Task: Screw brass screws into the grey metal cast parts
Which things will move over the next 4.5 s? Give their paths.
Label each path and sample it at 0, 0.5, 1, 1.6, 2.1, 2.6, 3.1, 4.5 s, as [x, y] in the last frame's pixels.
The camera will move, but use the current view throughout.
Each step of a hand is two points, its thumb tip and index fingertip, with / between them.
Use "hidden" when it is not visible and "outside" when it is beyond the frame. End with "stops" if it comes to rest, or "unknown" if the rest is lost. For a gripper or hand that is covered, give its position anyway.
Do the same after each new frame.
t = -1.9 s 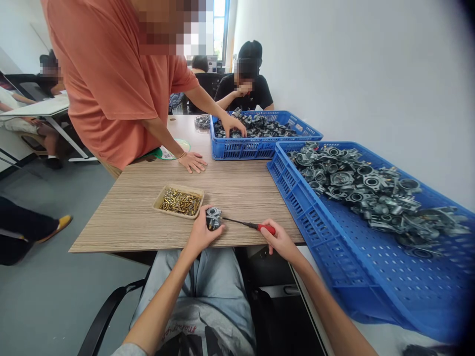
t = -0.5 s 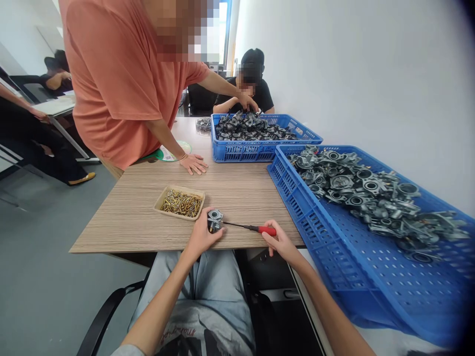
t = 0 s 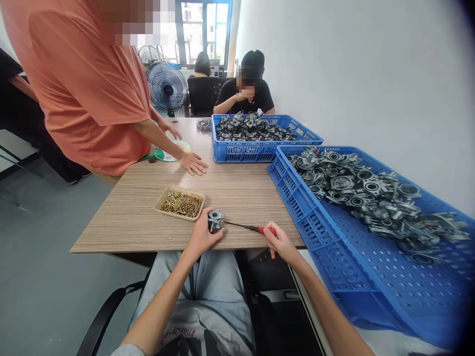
red-handled screwdriver: [251, 227] [251, 228] [250, 227] [250, 228] [251, 229] [257, 221] [248, 231] [244, 214]
grey metal cast part: [215, 221] [215, 221] [215, 220] [215, 221] [215, 221] [216, 221] [223, 223] [238, 200]
right hand: [264, 228]/[266, 234] [263, 230]/[264, 233] [262, 230]/[265, 234] [263, 229]/[265, 235] [261, 231]/[263, 236] [269, 223]/[271, 231] [256, 234]/[265, 240] [244, 225]/[244, 226]

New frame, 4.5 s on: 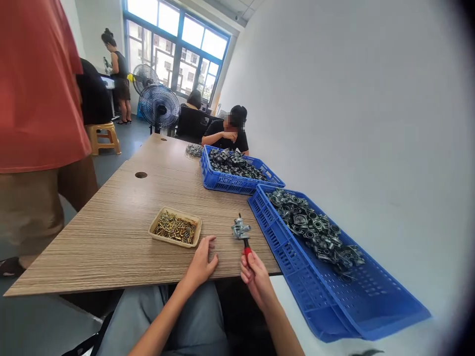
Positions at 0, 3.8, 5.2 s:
left hand: [215, 255]/[217, 238] [216, 260]/[222, 256] [217, 259]/[223, 257]

